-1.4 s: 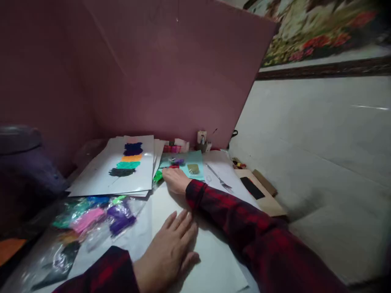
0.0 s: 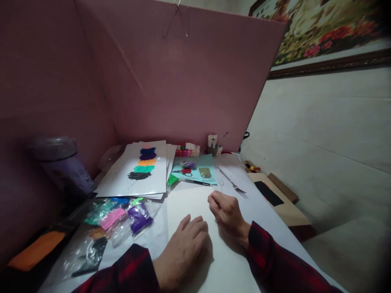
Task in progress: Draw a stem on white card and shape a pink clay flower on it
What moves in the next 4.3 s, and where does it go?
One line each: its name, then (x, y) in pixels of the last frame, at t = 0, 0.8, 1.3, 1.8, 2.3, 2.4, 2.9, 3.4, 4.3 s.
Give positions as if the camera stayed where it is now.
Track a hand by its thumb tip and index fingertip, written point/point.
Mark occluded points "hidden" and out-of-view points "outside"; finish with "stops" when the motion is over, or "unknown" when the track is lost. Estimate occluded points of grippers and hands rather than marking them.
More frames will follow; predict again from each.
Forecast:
left hand: (206, 246)/(210, 245) (202, 238)/(204, 246) (200, 214)/(200, 215) (199, 225)/(199, 224) unknown
right hand: (212, 198)/(212, 207) (207, 219)/(209, 224) (200, 213)/(201, 216) (201, 221)/(205, 223) (203, 223)/(205, 224) (202, 222)/(205, 224) (199, 214)/(201, 213) (197, 214)/(201, 211) (201, 211)/(200, 210)

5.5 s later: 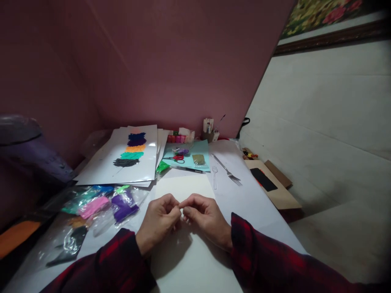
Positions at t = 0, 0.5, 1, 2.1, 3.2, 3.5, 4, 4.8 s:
pink clay in clear plastic bag: (94, 207) (94, 207) (94, 207) (94, 207) (94, 207) (95, 210) (172, 193) (173, 195)
left hand: (183, 208)/(179, 213) (139, 177)/(137, 181) (44, 174)/(51, 172) (130, 214)/(133, 202) (77, 222)/(87, 209) (91, 224)/(95, 225) (165, 194)/(158, 199) (170, 192)/(166, 198)
right hand: (184, 209)/(180, 208) (184, 210)/(181, 214) (186, 213)/(183, 215) (167, 212)/(170, 219) (167, 213)/(169, 221) (167, 213)/(169, 221) (173, 203)/(172, 197) (179, 193)/(181, 201)

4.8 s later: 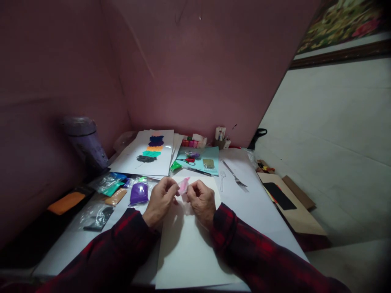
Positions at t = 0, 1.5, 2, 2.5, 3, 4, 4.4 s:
pink clay in clear plastic bag: (183, 188) (171, 191) (176, 192) (176, 190) (177, 191) (180, 191) (176, 194)
left hand: (181, 184)/(178, 189) (175, 178)/(174, 182) (178, 182)/(177, 184) (178, 182)/(177, 181) (177, 182)/(177, 182) (179, 184)/(179, 182) (176, 181)/(178, 186)
right hand: (188, 187)/(189, 195) (182, 200)/(179, 184) (184, 192)/(179, 185) (182, 194)/(179, 182) (182, 193)/(180, 183) (184, 191)/(181, 182) (183, 196)/(177, 186)

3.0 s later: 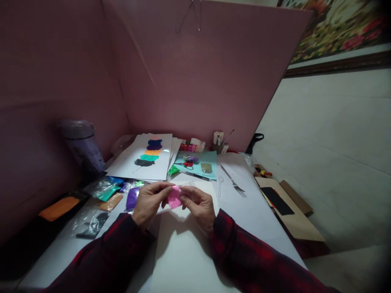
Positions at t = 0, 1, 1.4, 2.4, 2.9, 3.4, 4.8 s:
right hand: (180, 198)/(178, 188) (182, 197)/(179, 187) (181, 201)/(175, 192) (181, 197)/(179, 188) (181, 203)/(176, 194) (181, 202)/(177, 190) (183, 207)/(174, 191)

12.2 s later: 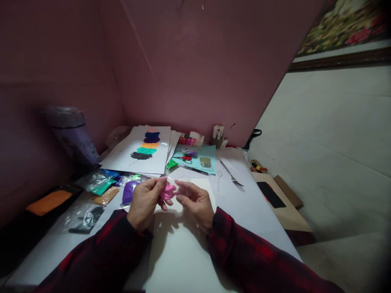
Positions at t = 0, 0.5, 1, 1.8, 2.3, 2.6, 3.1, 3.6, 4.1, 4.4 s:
pink clay in clear plastic bag: (168, 191) (167, 192) (167, 183) (169, 183) stops
left hand: (171, 178)/(170, 187) (170, 178)/(169, 186) (173, 181)/(171, 185) (177, 185)/(174, 189) (177, 183)/(176, 189) (176, 182)/(177, 186) (178, 184)/(178, 190) stops
right hand: (176, 197)/(176, 183) (174, 199)/(177, 197) (178, 195)/(175, 190) (176, 197)/(173, 194) (176, 197)/(174, 196) (177, 195)/(175, 192) (174, 199)/(179, 199) (176, 196)/(175, 195) (175, 197)/(174, 199) (176, 196)/(170, 195)

